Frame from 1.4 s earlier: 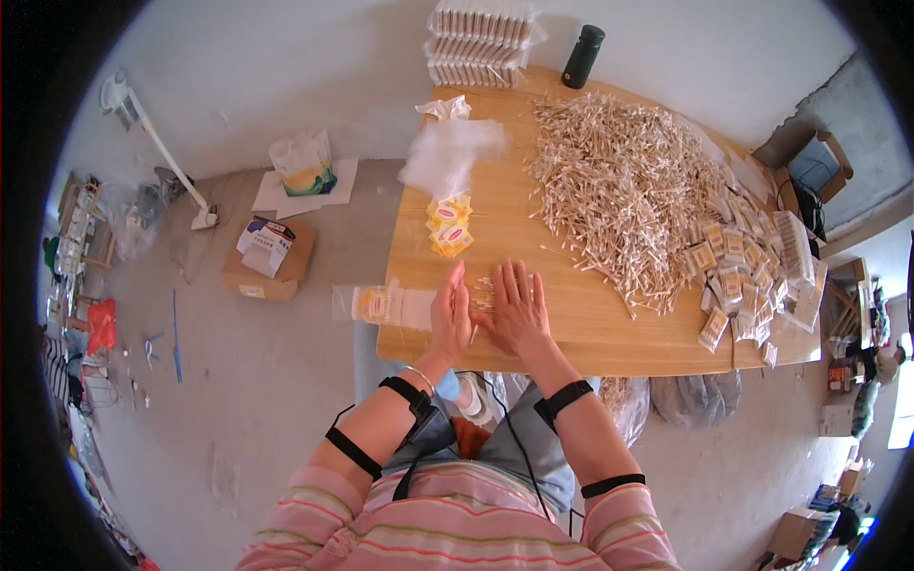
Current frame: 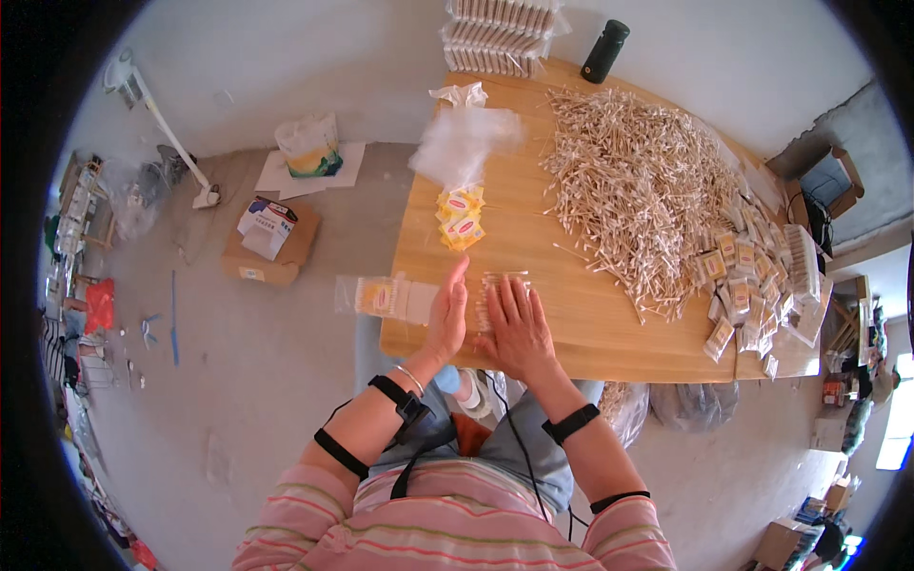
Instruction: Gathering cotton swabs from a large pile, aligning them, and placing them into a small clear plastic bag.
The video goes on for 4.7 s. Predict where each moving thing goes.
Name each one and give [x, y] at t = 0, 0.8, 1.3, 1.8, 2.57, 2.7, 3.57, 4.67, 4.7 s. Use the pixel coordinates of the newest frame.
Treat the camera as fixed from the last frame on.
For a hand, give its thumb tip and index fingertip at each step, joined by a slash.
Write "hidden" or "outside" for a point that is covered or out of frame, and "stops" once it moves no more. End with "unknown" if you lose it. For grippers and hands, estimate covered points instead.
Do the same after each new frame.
left hand: [459, 281]/[463, 258] [478, 305]/[477, 288] [478, 308]/[478, 296] [471, 305]/[474, 286] [493, 313]/[491, 280] [490, 312]/[487, 281] [485, 315]/[486, 294] stops
right hand: [477, 335]/[495, 286] [484, 333]/[488, 326] [509, 304]/[509, 299] [502, 294]/[505, 291] [627, 383]/[626, 376] [577, 350]/[574, 342] [525, 294]/[525, 292] stops

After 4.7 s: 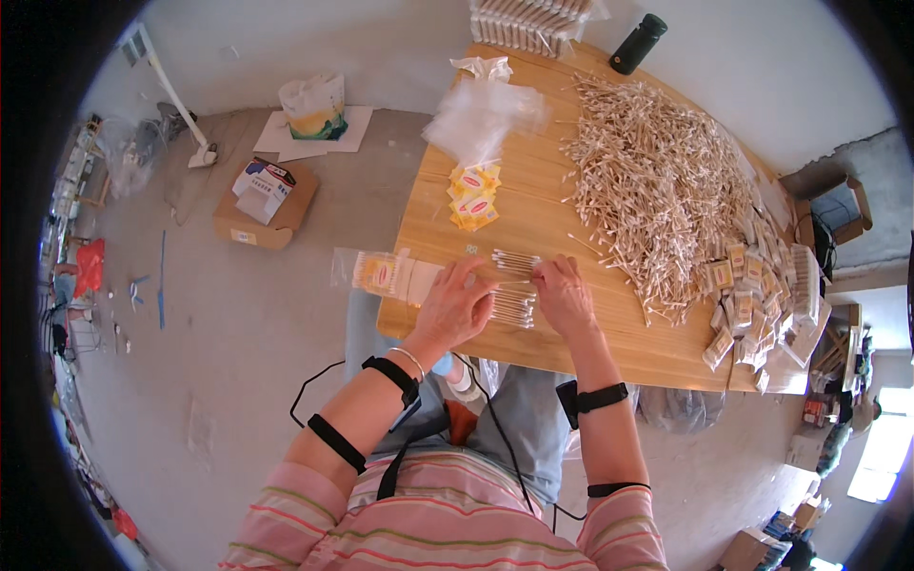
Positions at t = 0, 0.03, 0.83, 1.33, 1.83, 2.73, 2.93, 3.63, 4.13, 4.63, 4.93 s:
left hand: [487, 299]/[493, 285] [487, 299]/[493, 285] [484, 294]/[484, 259] [466, 277]/[470, 252] stops
right hand: [537, 280]/[538, 276] [536, 280]/[537, 276] [627, 397]/[629, 391] [552, 278]/[546, 259] [548, 295]/[545, 282] [524, 314]/[523, 310] [526, 313]/[525, 307] [549, 336]/[540, 320] [539, 327]/[529, 307] [537, 304]/[537, 296] [537, 303]/[540, 298]

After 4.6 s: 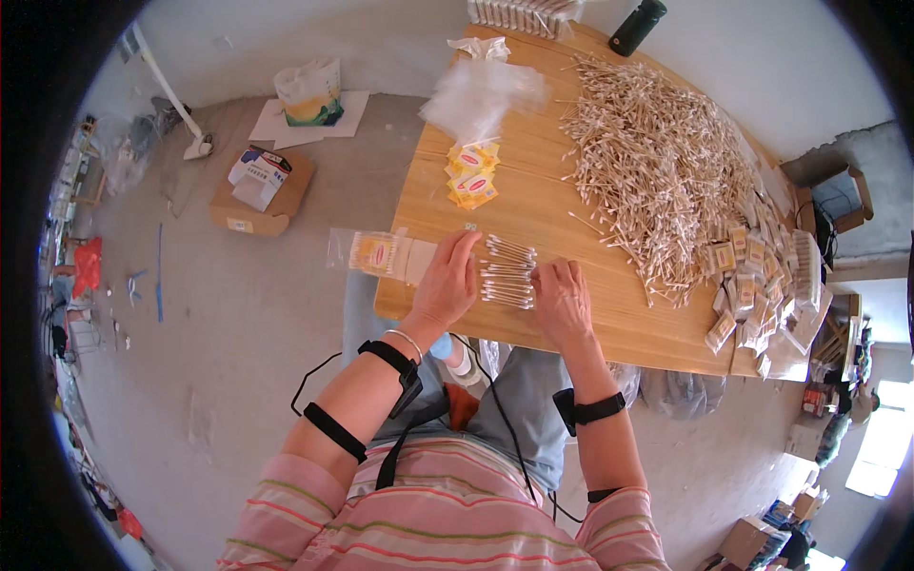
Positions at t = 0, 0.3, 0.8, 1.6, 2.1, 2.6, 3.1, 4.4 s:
left hand: [470, 260]/[476, 232] [470, 261]/[476, 233] [471, 260]/[476, 233] [469, 262]/[474, 230] [490, 264]/[482, 229] [450, 245]/[458, 216] [463, 249]/[473, 218] [446, 237]/[456, 208]
right hand: [538, 284]/[538, 276] [538, 283]/[542, 278] [623, 381]/[629, 366] [537, 267]/[540, 242] [545, 273]/[554, 245] [491, 300]/[531, 243] [530, 267]/[549, 235] [536, 252]/[550, 223]

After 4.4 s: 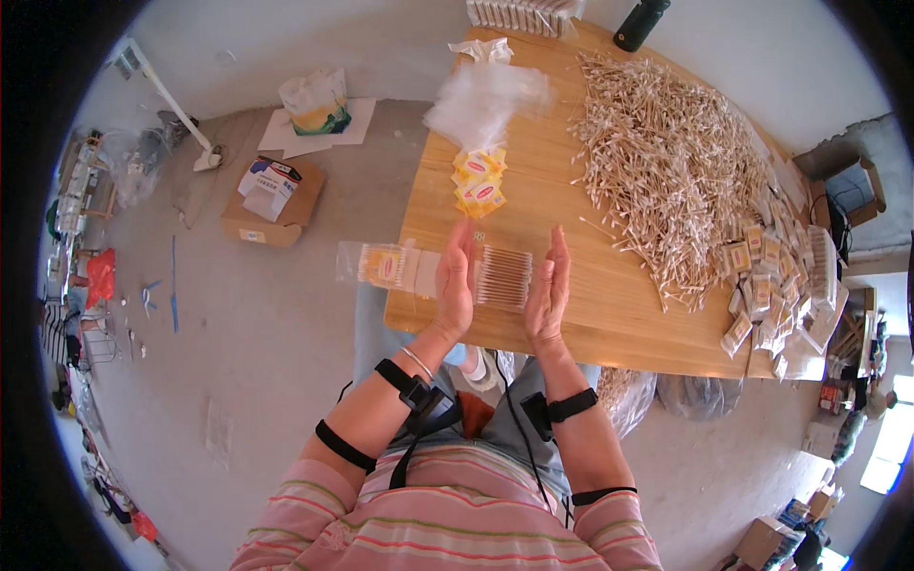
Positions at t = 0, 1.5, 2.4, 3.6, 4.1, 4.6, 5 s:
left hand: [453, 248]/[464, 217] [482, 298]/[481, 267] [495, 340]/[491, 289] [510, 324]/[491, 272] [512, 317]/[489, 267] [511, 312]/[490, 260] [512, 308]/[490, 261]
right hand: [546, 259]/[560, 229] [475, 310]/[521, 248] [480, 304]/[519, 247] stops

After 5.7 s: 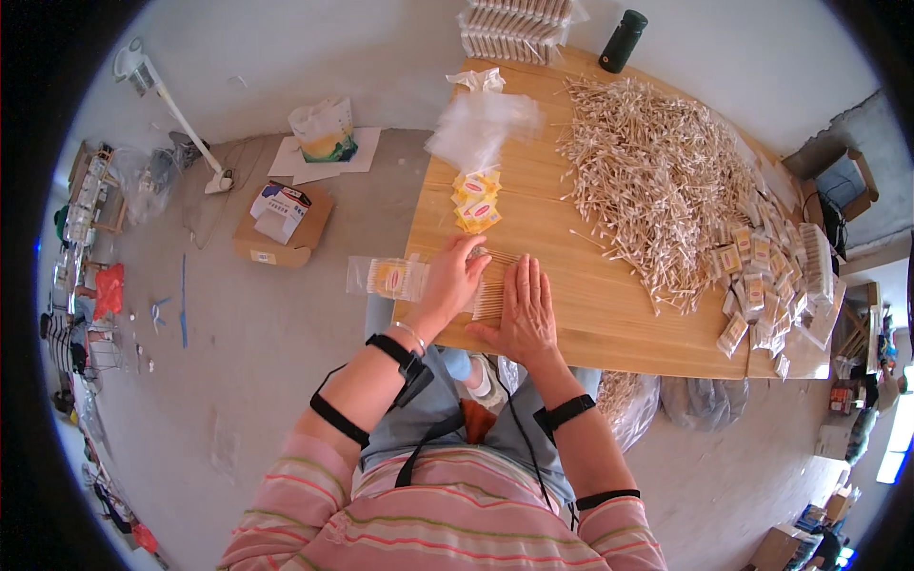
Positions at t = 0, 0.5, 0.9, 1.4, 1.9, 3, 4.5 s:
small bunch of cotton swabs: [494, 287] [492, 291] [498, 298] [491, 299] [499, 298] [492, 306] [491, 303]
left hand: [485, 258]/[483, 240] [465, 277]/[474, 251] [458, 276]/[473, 251] [463, 279]/[467, 253] [466, 275]/[474, 254] [468, 284]/[472, 258] [461, 269]/[468, 245]
right hand: [471, 327]/[516, 265] [501, 300]/[511, 265] [552, 289]/[552, 263] [504, 303]/[505, 294] [526, 299]/[528, 294] [512, 297]/[511, 281] [515, 289]/[512, 271]

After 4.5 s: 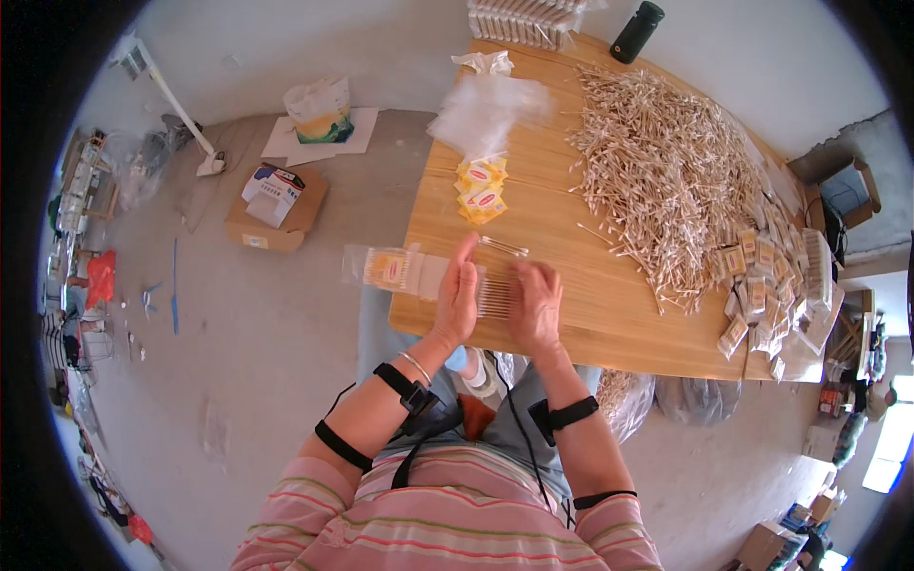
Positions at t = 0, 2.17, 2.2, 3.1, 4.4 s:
left hand: [466, 261]/[473, 235] [486, 353]/[490, 313] [486, 353]/[490, 314] [495, 352]/[490, 301] [495, 333]/[489, 294]
right hand: [521, 283]/[519, 265] [478, 331]/[512, 276] stops

